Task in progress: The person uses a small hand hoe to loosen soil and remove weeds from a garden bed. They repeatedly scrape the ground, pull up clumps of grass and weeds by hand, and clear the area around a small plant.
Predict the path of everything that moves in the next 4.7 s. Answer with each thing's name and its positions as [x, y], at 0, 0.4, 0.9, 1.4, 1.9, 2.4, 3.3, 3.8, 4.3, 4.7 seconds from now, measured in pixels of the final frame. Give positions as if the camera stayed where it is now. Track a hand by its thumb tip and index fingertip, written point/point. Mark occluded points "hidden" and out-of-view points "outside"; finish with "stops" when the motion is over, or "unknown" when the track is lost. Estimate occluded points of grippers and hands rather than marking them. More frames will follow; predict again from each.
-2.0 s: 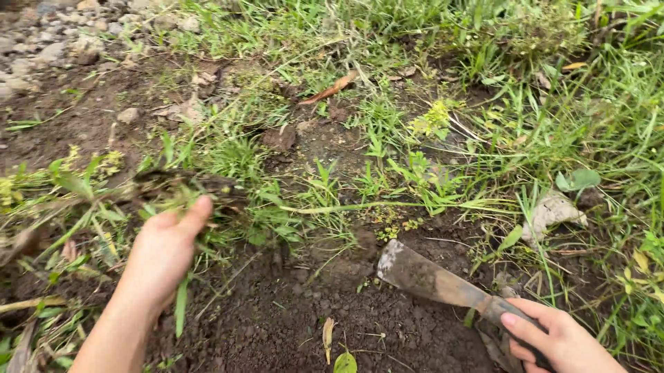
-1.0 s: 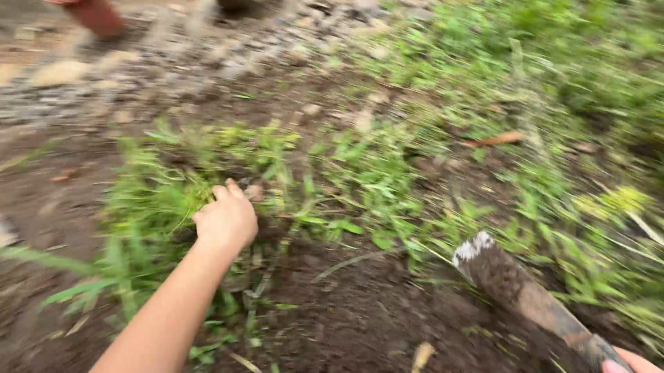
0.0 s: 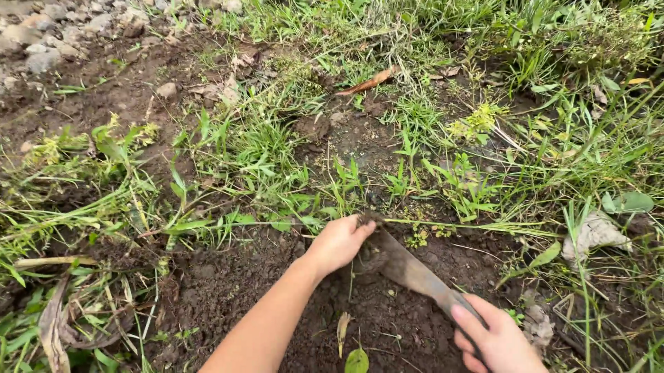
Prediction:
flat metal weeding blade with dark handle: [425, 282] [439, 307] [473, 304] [465, 273] [468, 253] [472, 314] [422, 274] [452, 276] [398, 250] [420, 273]
bunch of long-stemmed leafy weeds: [351, 212] [278, 213] [396, 186] [401, 186] [410, 201] [417, 233] [328, 166] [307, 199] [336, 180] [318, 199]
left hand: [372, 227]/[361, 236] [270, 195]/[268, 216] [411, 200]/[404, 185] [407, 204]/[404, 201] [405, 200]/[400, 205] [393, 234]/[388, 242] [355, 189]/[326, 183] [312, 210]/[301, 218] [341, 198]/[331, 187] [324, 209]/[316, 209]
right hand: [456, 323]/[451, 315] [472, 341]/[463, 325] [506, 334]/[492, 328] [500, 313]/[487, 314] [477, 276]/[466, 280] [494, 344]/[491, 334] [460, 298]/[453, 292] [468, 294]/[459, 289] [424, 271]/[418, 275] [440, 296]/[434, 289]

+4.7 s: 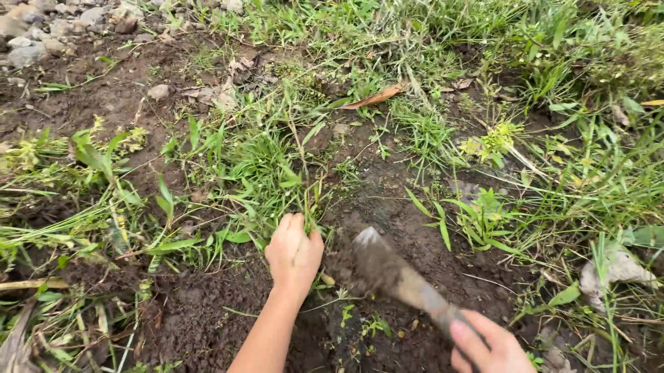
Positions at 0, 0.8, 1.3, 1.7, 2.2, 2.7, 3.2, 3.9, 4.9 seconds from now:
flat metal weeding blade with dark handle: [420, 293] [379, 286] [414, 318] [417, 322] [440, 323] [388, 285] [364, 227] [479, 224] [407, 263]
bunch of long-stemmed leafy weeds: [308, 212] [281, 260] [318, 251] [316, 251] [235, 236] [214, 222] [29, 188] [5, 164] [5, 164]
left hand: [315, 226]/[307, 225] [291, 270]/[281, 274] [363, 307]/[339, 265] [328, 298]/[320, 287] [244, 277]/[228, 256] [215, 259]/[212, 237] outside [317, 329]/[338, 274] [271, 207]/[275, 193]
right hand: [443, 320]/[436, 311] [430, 326]/[427, 298] [455, 347]/[442, 343] [447, 349]/[436, 340] [491, 353]/[482, 339] [423, 317]/[419, 299] [405, 243]/[408, 225] [546, 228]/[535, 209] [444, 276]/[447, 268]

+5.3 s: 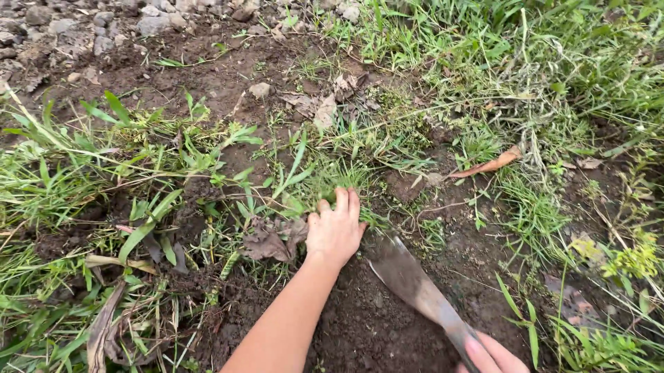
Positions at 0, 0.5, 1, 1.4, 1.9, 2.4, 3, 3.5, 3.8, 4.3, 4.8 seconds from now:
flat metal weeding blade with dark handle: [436, 306] [409, 272] [412, 269] [413, 269] [410, 250] [371, 250] [401, 258] [394, 237] [380, 254] [368, 252] [355, 245]
dense grass tuft with soil: [342, 189] [345, 191] [351, 194] [360, 194] [354, 193] [293, 201] [288, 241] outside outside outside outside
handful of loose weeds with broad leaves: hidden hidden hidden hidden hidden hidden [225, 251] [225, 251] [225, 251] [178, 260] [86, 320]
left hand: [362, 224]/[349, 192] [359, 206]/[347, 211] [355, 204]/[349, 211] [354, 200]/[350, 207] [343, 196]/[343, 199] [269, 228]/[275, 218] [307, 234]/[312, 234] outside [82, 264]/[72, 255] [236, 248]/[220, 216] [52, 289]/[60, 274]
right hand: [468, 338]/[460, 326] [434, 304]/[427, 303] [436, 300]/[431, 301] [428, 306]/[422, 303] [430, 287]/[426, 285] [397, 281]/[398, 270] [425, 282]/[423, 278] [422, 265]/[416, 257] [408, 277]/[405, 272] [398, 273]/[400, 260] [394, 265]/[391, 254]

